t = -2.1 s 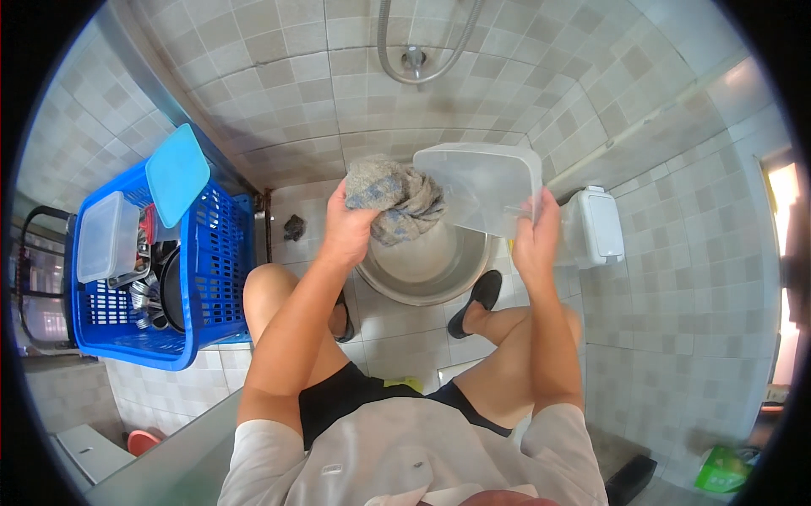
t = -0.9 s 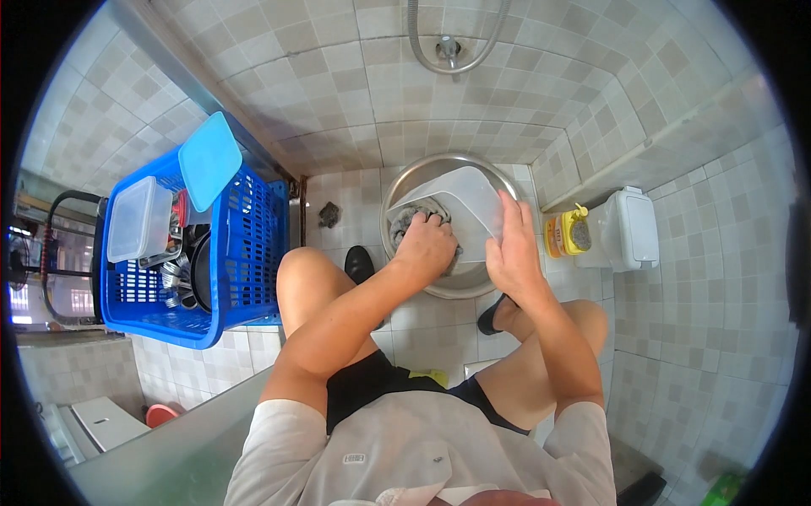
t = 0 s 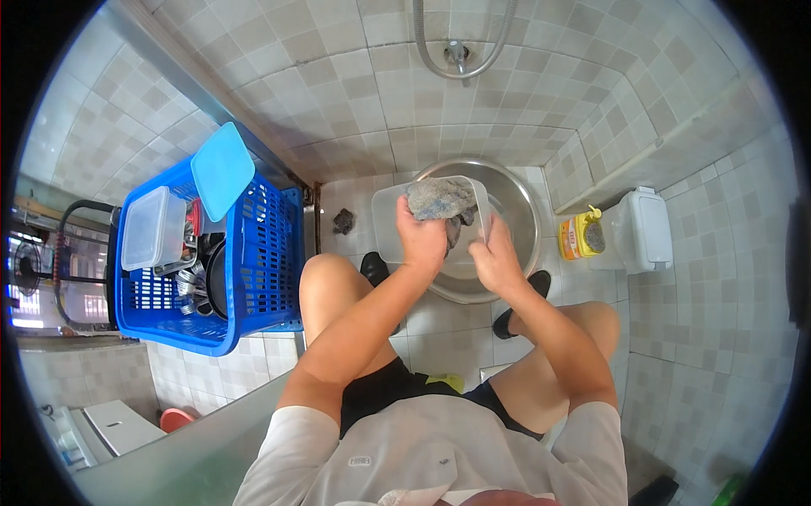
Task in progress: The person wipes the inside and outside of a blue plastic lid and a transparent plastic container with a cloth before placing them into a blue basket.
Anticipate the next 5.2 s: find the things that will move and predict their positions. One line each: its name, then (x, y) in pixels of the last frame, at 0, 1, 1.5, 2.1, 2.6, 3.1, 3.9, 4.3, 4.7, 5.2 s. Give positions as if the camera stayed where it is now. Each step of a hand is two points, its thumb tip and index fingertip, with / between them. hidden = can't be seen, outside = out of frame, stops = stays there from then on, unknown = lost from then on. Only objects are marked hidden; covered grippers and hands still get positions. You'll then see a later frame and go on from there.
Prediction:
grey cloth with blue pattern: (442, 202) (486, 233) (471, 228) (475, 282) (477, 258) (466, 244) (457, 246) (472, 270) (479, 291) (472, 273)
transparent plastic container: (428, 219) (450, 219) (449, 216) (480, 244) (496, 224) (487, 208) (457, 249) (461, 237) (460, 245) (444, 239)
left hand: (444, 203)/(426, 186) (485, 256)/(509, 222) (471, 243)/(483, 208) (467, 294)/(490, 281) (468, 298)/(497, 277) (470, 287)/(495, 264) (449, 233)/(456, 207) (455, 263)/(458, 254) (470, 283)/(476, 277) (476, 247)/(483, 232)
right hand: (471, 241)/(483, 211) (513, 243)/(493, 219) (492, 257)/(505, 206) (516, 233)/(521, 207) (548, 200)/(541, 195) (512, 222)/(530, 197) (490, 251)/(492, 228) (501, 240)/(505, 221) (497, 242)/(507, 219) (479, 243)/(492, 214)

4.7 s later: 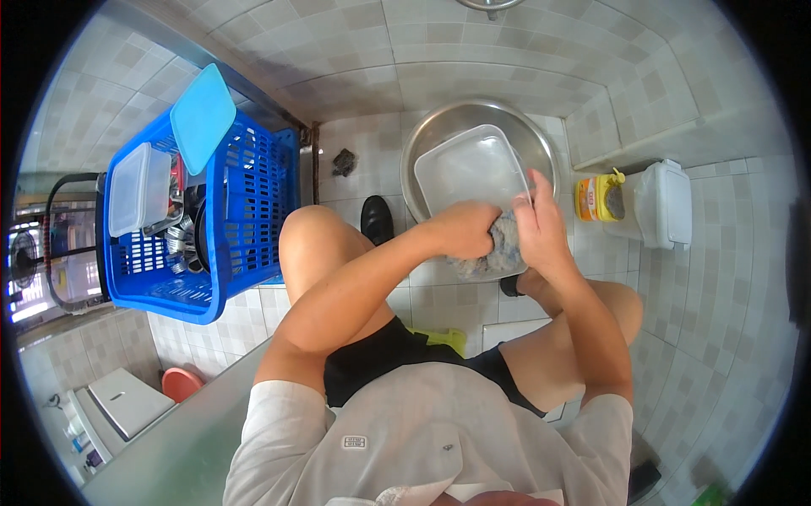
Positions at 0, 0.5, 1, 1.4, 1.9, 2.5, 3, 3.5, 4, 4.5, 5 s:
grey cloth with blue pattern: (494, 252) (488, 231) (467, 178) (449, 135) (405, 116) (468, 192) (431, 148) (411, 135) (458, 184) (427, 151) (460, 207)
transparent plastic container: (476, 199) (460, 191) (473, 186) (528, 180) (524, 185) (521, 145) (474, 190) (506, 164) (485, 166) (483, 181) (577, 132)
left hand: (485, 242)/(492, 235) (496, 203)/(503, 186) (469, 165)/(470, 146) (411, 128)/(421, 113) (370, 101)/(390, 86) (477, 190)/(481, 178) (423, 148)/(446, 151) (408, 149)/(435, 143) (452, 181)/(462, 176) (405, 157)/(428, 150) (439, 219)/(458, 194)
right hand: (520, 200)/(531, 174) (501, 200)/(516, 167) (500, 204)/(525, 166) (552, 187)/(567, 173) (568, 194)/(554, 164) (551, 167)/(535, 160) (516, 200)/(506, 196) (536, 186)/(526, 188) (524, 184)/(511, 182) (530, 193)/(524, 192) (608, 161)/(603, 158)

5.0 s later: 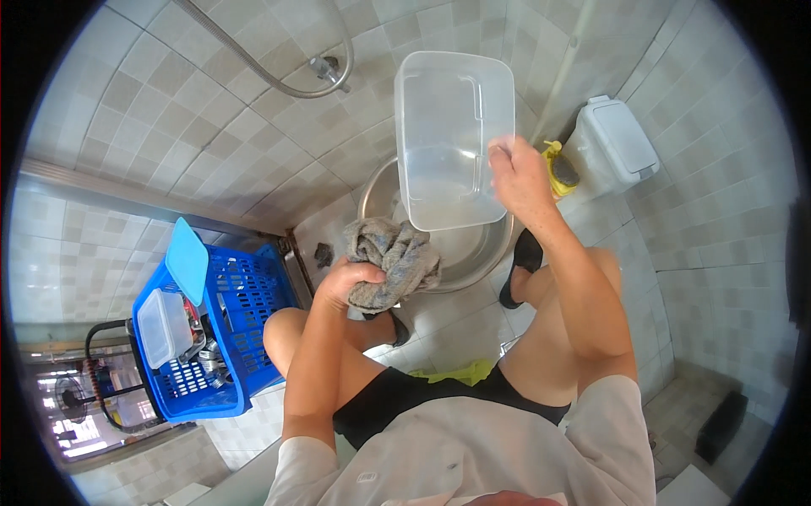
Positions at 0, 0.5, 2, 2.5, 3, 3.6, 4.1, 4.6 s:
grey cloth with blue pattern: (393, 259) (361, 231) (343, 231) (339, 230) (338, 240) (372, 227) (390, 230) hidden
transparent plastic container: (455, 142) (477, 138) (534, 130) (535, 131) (470, 131) (393, 185) (181, 341) (212, 364)
left hand: (375, 277)/(390, 248) (357, 240)/(365, 225) (347, 234)/(352, 218) (343, 232)/(350, 219) (342, 244)/(346, 231) (389, 243)/(385, 235) (412, 237)/(416, 234) (396, 258)/(394, 239)
right hand: (494, 148)/(494, 148) (521, 146)/(528, 141) (520, 165)/(504, 172) (508, 163)/(495, 180) (449, 169)/(450, 193) (398, 192)/(395, 194) (199, 321)/(210, 325) (207, 331)/(212, 325)

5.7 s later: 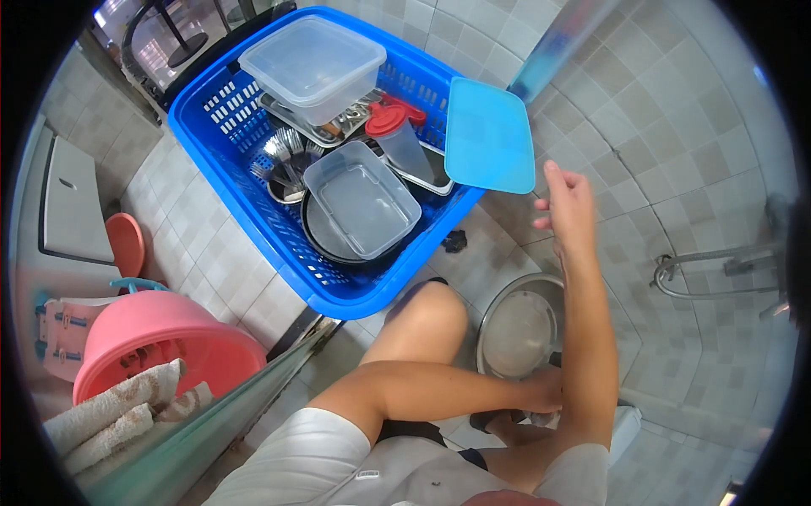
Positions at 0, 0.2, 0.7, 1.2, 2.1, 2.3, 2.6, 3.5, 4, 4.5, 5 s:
grey cloth with blue pattern: hidden hidden hidden hidden hidden hidden (552, 386) (563, 343) (586, 310) (596, 338) (600, 347)
blue plastic lid: (490, 135) (487, 134) (421, 149) (358, 188) (345, 181) (338, 194) (354, 195) stops
left hand: (574, 396)/(570, 391) (575, 392)/(572, 386) (573, 391)/(570, 386) (573, 400)/(572, 392) (570, 405)/(571, 394) (569, 407)/(571, 396) (568, 402)/(569, 390) (568, 347)/(562, 344) (590, 298)/(596, 294) (600, 324)/(610, 320) (596, 338)/(609, 312)
right hand: (540, 161)/(544, 175) (521, 162)/(516, 176) (478, 172)/(476, 171) (392, 188)/(399, 182) (367, 221)/(385, 215) (362, 227)/(380, 224) (483, 204)/(485, 197) (585, 363)/(573, 357) (621, 370)/(606, 359) (600, 364)/(595, 345) (609, 374)/(618, 356)

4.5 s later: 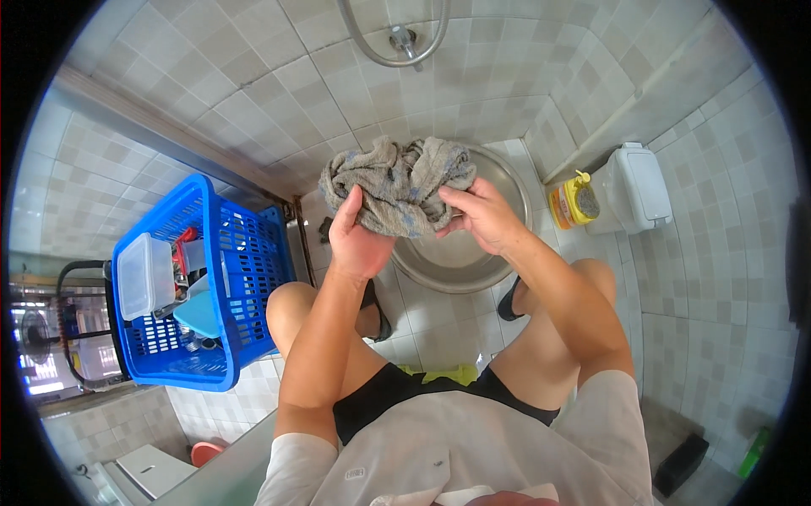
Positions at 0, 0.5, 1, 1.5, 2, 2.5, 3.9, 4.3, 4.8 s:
grey cloth with blue pattern: (397, 185) (414, 182) (479, 176) (486, 171) (476, 197) (452, 202) (458, 196) (460, 203) (477, 193)
left hand: (353, 185)/(385, 158) (352, 204)/(370, 157) (393, 204)/(393, 187) (449, 215)/(432, 183) (471, 224)/(470, 210) (403, 166)/(398, 163) (380, 161)/(364, 135) (386, 186)/(375, 156) (378, 147)/(373, 150)
right hand: (443, 189)/(432, 179) (482, 178)/(477, 151) (549, 139)/(518, 116) (527, 153)/(490, 135) (501, 155)/(491, 141) (486, 170)/(477, 165) (534, 158)/(521, 151) (542, 162)/(540, 139) (559, 144)/(557, 128)

